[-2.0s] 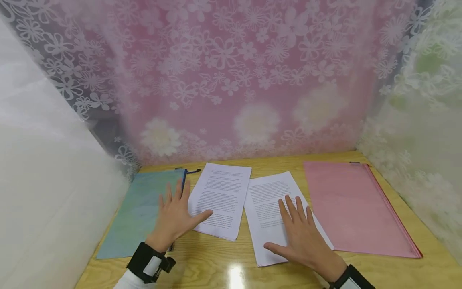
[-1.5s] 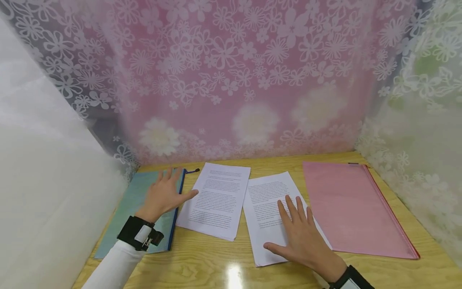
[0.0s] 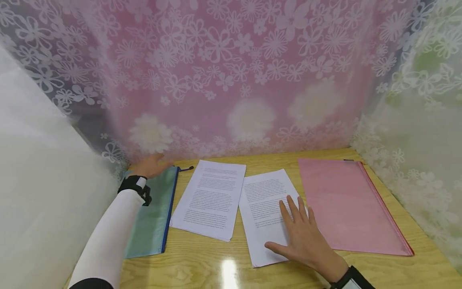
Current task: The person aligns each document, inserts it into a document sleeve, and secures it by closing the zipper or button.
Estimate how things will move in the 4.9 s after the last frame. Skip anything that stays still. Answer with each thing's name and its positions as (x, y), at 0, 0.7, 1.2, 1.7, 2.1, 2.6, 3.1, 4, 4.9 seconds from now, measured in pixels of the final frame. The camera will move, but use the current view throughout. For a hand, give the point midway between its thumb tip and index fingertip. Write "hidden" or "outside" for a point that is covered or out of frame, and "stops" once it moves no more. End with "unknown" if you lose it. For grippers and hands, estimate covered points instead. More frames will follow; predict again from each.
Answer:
blue-green mesh zipper sleeve: (139, 211) (139, 211) (134, 215) (132, 219) (133, 221) (132, 225) (136, 233) (152, 241) (167, 245)
left hand: (173, 157) (178, 169) (177, 172) (175, 176) (177, 174) (176, 173) (181, 176) (198, 184) (215, 191)

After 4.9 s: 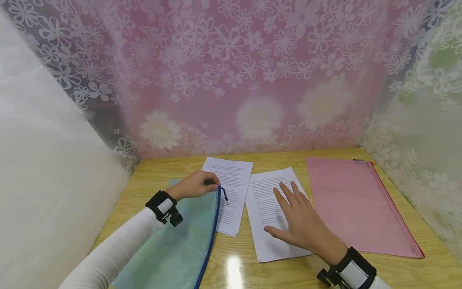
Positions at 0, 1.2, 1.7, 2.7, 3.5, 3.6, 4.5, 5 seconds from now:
blue-green mesh zipper sleeve: (176, 236) (189, 236) (191, 236) (192, 236) (192, 236) (192, 236) (194, 234) (194, 232)
left hand: (223, 187) (234, 188) (235, 188) (237, 191) (237, 191) (237, 190) (235, 183) (233, 179)
right hand: (273, 208) (243, 184) (237, 188) (238, 194) (240, 195) (240, 195) (240, 203) (237, 211)

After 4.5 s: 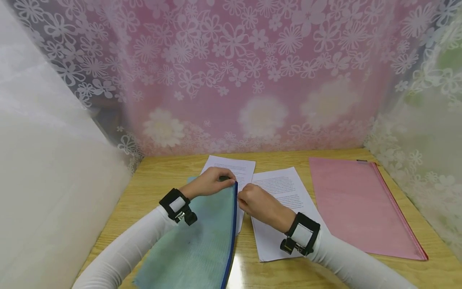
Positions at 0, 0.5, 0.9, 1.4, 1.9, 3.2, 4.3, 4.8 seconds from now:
blue-green mesh zipper sleeve: (196, 232) (196, 230) (196, 228) (196, 226) (195, 225) (195, 223) stops
left hand: (238, 182) (236, 178) (234, 172) (233, 168) (229, 164) (229, 161) (223, 162) (221, 163)
right hand: (243, 202) (240, 210) (240, 219) (240, 226) (238, 242) (238, 279) outside (234, 282)

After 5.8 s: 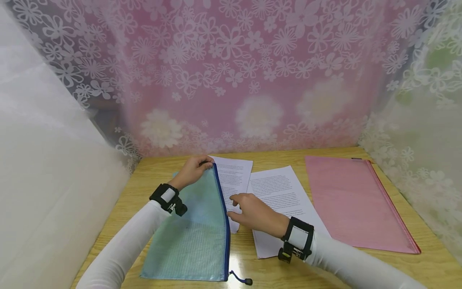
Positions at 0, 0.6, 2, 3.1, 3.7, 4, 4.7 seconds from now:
left hand: (217, 164) (216, 164) (216, 161) (224, 211) (224, 214) (225, 215) (218, 211)

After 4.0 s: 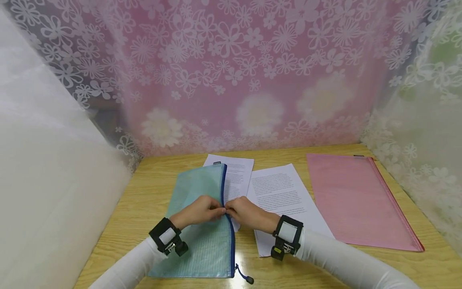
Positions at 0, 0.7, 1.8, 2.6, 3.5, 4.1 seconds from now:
blue-green mesh zipper sleeve: (197, 220) (195, 220) (198, 213) (198, 211) (193, 210) (190, 209)
left hand: (226, 214) (219, 210) (206, 200) (200, 198) (199, 197) (195, 197)
right hand: (228, 212) (227, 213) (236, 206) (240, 206) (243, 202) (260, 186)

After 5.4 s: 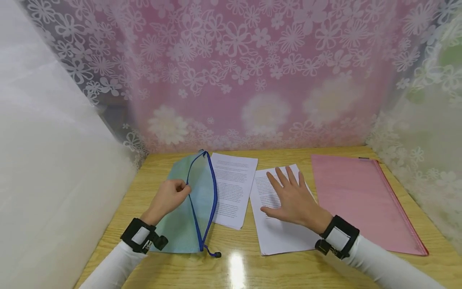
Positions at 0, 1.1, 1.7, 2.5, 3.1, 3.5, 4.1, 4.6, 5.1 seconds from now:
stack of printed white sheets: (229, 189) (229, 189) (229, 189) (234, 182) (231, 182) (231, 184) (232, 183) stops
right hand: (268, 190) (260, 187) (255, 192) (253, 186) (253, 187) (251, 185) stops

